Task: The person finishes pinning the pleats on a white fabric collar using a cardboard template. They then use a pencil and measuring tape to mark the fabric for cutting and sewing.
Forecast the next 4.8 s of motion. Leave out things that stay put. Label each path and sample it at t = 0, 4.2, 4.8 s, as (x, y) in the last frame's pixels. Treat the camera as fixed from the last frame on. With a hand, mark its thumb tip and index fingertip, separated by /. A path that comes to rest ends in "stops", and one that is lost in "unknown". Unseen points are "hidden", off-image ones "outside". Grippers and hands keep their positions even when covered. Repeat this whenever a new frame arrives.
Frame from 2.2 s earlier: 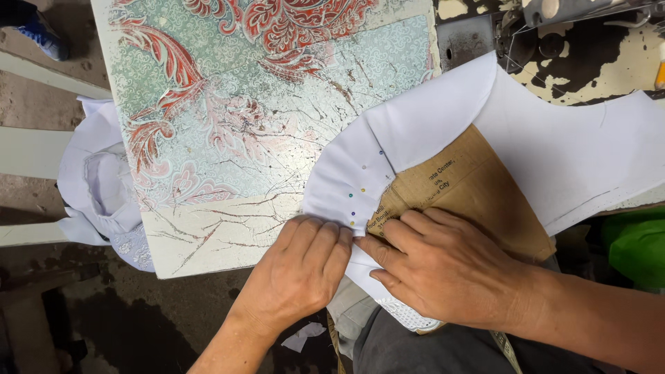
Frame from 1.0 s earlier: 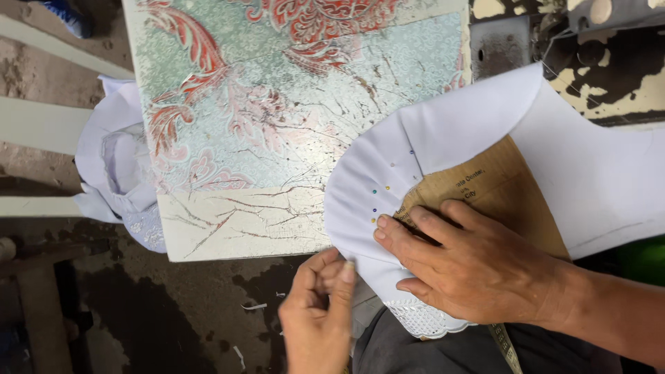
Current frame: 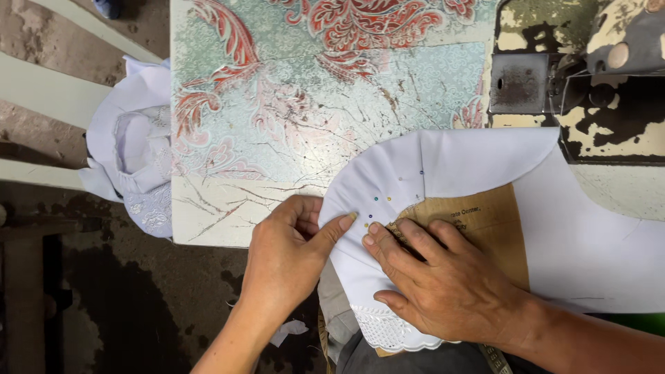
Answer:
white fabric collar pinned on cardboard template: (395, 192) (376, 205) (379, 211)
left hand: (351, 218)/(334, 219) (339, 228)/(326, 228) (340, 231)/(324, 236)
right hand: (375, 293)/(369, 236) (600, 234)/(601, 228) (374, 248)/(385, 263)

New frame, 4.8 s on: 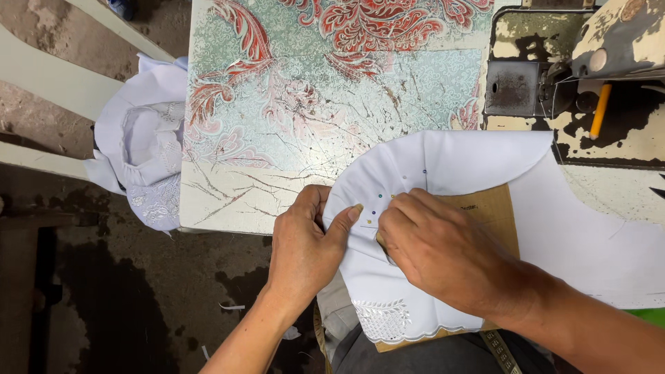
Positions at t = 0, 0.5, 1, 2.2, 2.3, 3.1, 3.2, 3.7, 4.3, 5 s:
white fabric collar pinned on cardboard template: (397, 189) (397, 187) (396, 185) (396, 193) (397, 193) (397, 192) (398, 190) (382, 190) stops
small sewing pin: hidden hidden (363, 223) (359, 235) (358, 235) (360, 238) (361, 237) (356, 239) (348, 242) hidden
left hand: (355, 209)/(338, 214) (355, 209)/(338, 214) (353, 211)/(340, 211) (352, 215)/(339, 204) (352, 215)/(339, 204) (356, 217)/(344, 216) (355, 217)/(343, 217) (352, 217)/(336, 220) (347, 220)/(335, 222) (344, 222)/(335, 219)
right hand: (390, 226)/(402, 241) (381, 222)/(392, 237) (374, 218)/(370, 228) (370, 229)/(372, 241) (369, 230)/(370, 242) (380, 221)/(370, 234) (374, 223)/(372, 235) (365, 233)/(379, 242) (355, 233)/(364, 243) (351, 231)/(367, 246)

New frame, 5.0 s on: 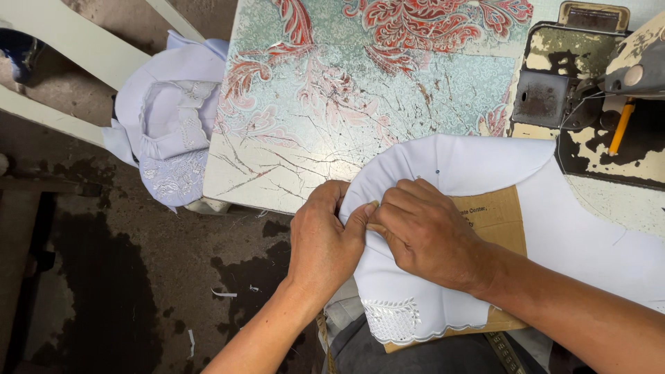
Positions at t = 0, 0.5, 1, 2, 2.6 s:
left hand: (368, 206)/(358, 203) (370, 205)/(356, 207) (365, 198)/(358, 207) (363, 285)/(327, 242) (324, 296)/(282, 282)
right hand: (376, 214)/(390, 230) (383, 222)/(389, 233) (381, 218)/(398, 212) (331, 253)/(312, 250) (299, 297)/(274, 281)

